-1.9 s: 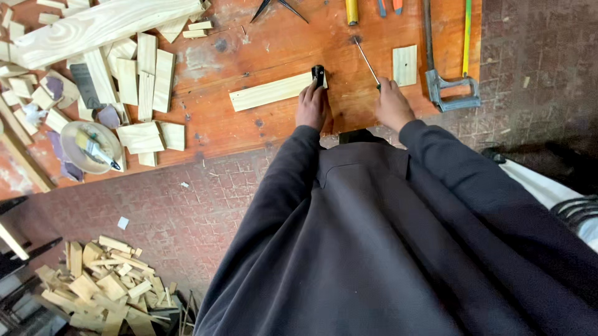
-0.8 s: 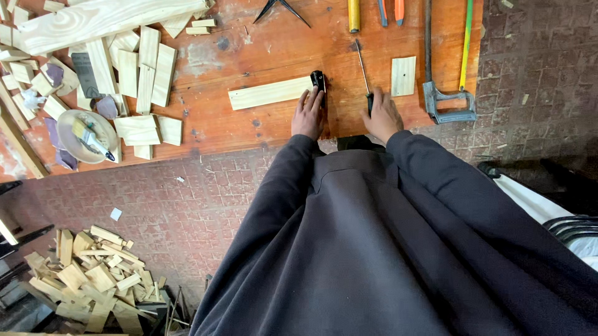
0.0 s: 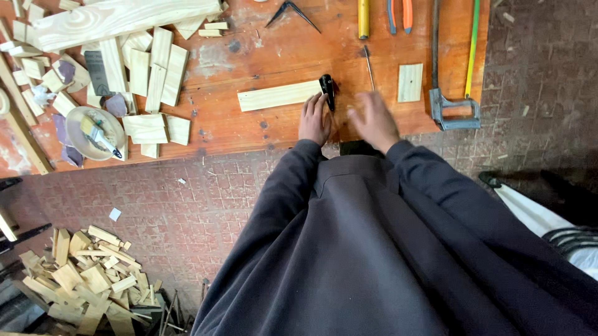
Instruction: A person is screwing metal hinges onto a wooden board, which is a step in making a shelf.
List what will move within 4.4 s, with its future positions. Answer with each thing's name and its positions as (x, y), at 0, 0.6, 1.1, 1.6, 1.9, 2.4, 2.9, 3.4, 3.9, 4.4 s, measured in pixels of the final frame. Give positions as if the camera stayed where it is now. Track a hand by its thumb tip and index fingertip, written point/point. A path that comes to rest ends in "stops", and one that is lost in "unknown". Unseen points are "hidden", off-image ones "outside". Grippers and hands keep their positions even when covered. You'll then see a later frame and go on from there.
small metal screw: hidden hidden hidden hidden (275, 103) (331, 116) hidden hidden hidden hidden
left hand: (328, 116)/(326, 94) (209, 147)/(228, 121) (221, 134)/(234, 123) (242, 102)/(234, 80) (275, 107)/(279, 100) (330, 115)/(332, 108) (318, 93)/(312, 86) (322, 94)/(318, 85) stops
right hand: (350, 110)/(356, 97) (263, 28)/(271, 29) outside (231, 77)/(229, 69) (273, 103)/(270, 95) (333, 116)/(332, 111) (327, 91)/(327, 88) (326, 90)/(325, 88) stops

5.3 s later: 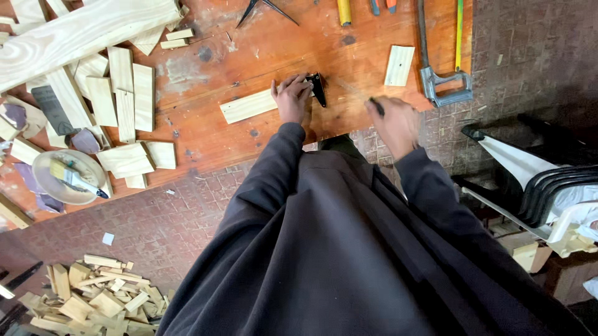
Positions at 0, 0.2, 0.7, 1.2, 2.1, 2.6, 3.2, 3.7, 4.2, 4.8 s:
screwdriver with black and green handle: (366, 100) (348, 106) (342, 104) (341, 105) (333, 92) (320, 90) (326, 92) (325, 94) (317, 91) (320, 90)
right hand: (367, 104)/(375, 106) (351, 117)/(359, 114) (343, 113)/(354, 111) (341, 113)/(353, 116) (344, 98)/(334, 101) (320, 100)/(313, 91) (310, 89)/(327, 89) (329, 99)/(325, 105) (310, 99)/(300, 67) (321, 94)/(318, 94)

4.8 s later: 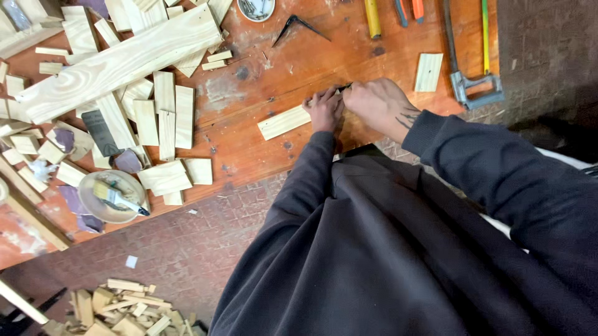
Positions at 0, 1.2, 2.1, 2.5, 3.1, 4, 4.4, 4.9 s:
black metal angle bracket: (342, 91) (352, 98) (352, 99) (350, 94) (347, 87) (345, 95) (348, 97) (352, 100)
right hand: (358, 101)/(356, 101) (378, 102)/(380, 112) (373, 98)/(370, 103) (363, 100)/(352, 96) (358, 104)/(362, 111) (372, 99)/(368, 105) (356, 98)/(361, 105) (352, 90)/(365, 93)

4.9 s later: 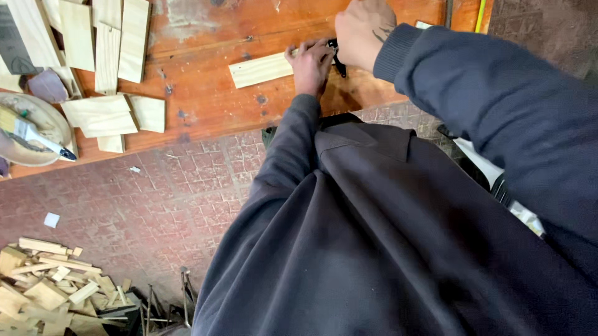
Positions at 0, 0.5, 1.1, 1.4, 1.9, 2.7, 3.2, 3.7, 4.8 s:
screwdriver with black and green handle: (348, 40) (336, 51) (343, 51) (341, 44) (355, 43) (349, 51) (340, 53) (346, 44) (373, 52)
narrow pine board with drilled holes: (284, 64) (286, 65) (288, 67) (290, 63) (289, 66) (286, 66) (286, 65) (290, 63) (303, 83)
black metal angle bracket: (337, 58) (342, 71) (345, 74) (345, 66) (342, 58) (337, 54) (341, 59) (345, 64) (339, 46)
left hand: (333, 53)/(334, 55) (327, 56)/(326, 58) (333, 58)/(334, 52) (335, 54)/(333, 54) (336, 56)/(335, 56) (335, 56)/(334, 54) (331, 57)/(333, 51) (334, 50)/(336, 48) (330, 66)/(327, 49)
right hand: (343, 40)/(357, 47) (344, 52)/(351, 62) (357, 49)/(364, 68) (351, 46)/(351, 44) (366, 40)/(376, 45) (348, 58)/(358, 51) (343, 51)/(349, 61) (360, 41)/(363, 52) (375, 50)/(381, 56)

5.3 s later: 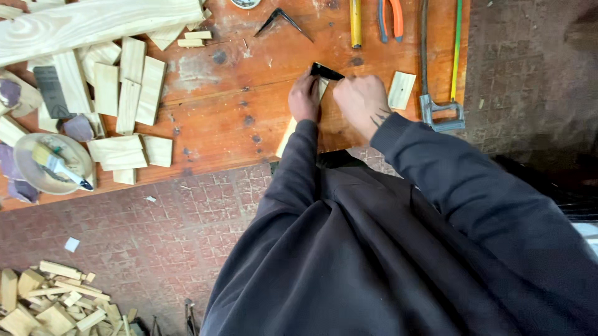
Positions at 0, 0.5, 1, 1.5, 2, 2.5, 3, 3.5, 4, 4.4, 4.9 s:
screwdriver with black and green handle: (341, 89) (340, 81) (345, 77) (340, 78) (341, 81) (341, 79) (335, 79) (350, 71) (379, 123) (375, 108) (338, 70)
narrow pine board with drilled holes: (301, 111) (302, 104) (302, 105) (303, 104) (302, 105) (304, 103) (303, 104) (302, 103) (274, 88) stops
black metal angle bracket: (325, 72) (328, 68) (331, 69) (331, 68) (331, 69) (330, 67) (331, 69) (331, 66) (324, 85) stops
right hand: (347, 91)/(347, 96) (345, 84)/(346, 91) (357, 82)/(355, 83) (338, 81)/(348, 96) (353, 94)/(349, 82) (337, 78)/(346, 83) (345, 90)/(342, 95) (350, 65)/(357, 76) (388, 129)/(387, 136) (377, 115)/(383, 112) (341, 80)/(349, 65)

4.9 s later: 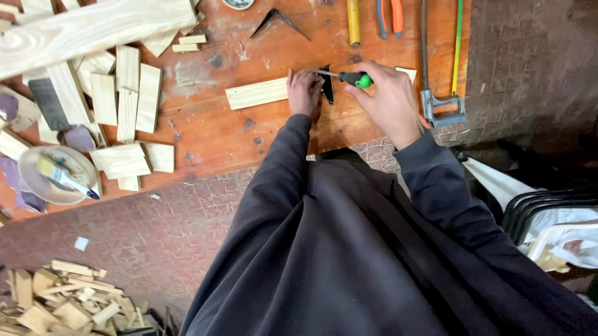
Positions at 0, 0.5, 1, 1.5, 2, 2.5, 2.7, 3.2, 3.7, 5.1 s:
screwdriver with black and green handle: (342, 77) (327, 77) (327, 77) (326, 71) (312, 75) (323, 71) (329, 69) (329, 80) (324, 81) (332, 81)
black metal angle bracket: (327, 86) (326, 87) (327, 87) (330, 92) (335, 93) (333, 86) (332, 82) (330, 70) hidden (333, 87)
left hand: (323, 80)/(318, 83) (321, 81)/(319, 82) (319, 81)/(319, 82) (320, 80)/(320, 74) (322, 82)/(323, 71) (327, 76)/(330, 77) (327, 75)/(328, 76) (329, 77)/(329, 74) (324, 73)/(326, 66) (324, 80)/(328, 80)
right hand: (346, 87)/(353, 71) (327, 80)/(330, 70) (327, 79)/(330, 72) (335, 73)/(336, 81) (312, 79)/(323, 82) (329, 74)/(340, 73) (341, 61)/(342, 72) (336, 84)/(340, 93) (320, 88)/(324, 90) (344, 79)/(349, 90)

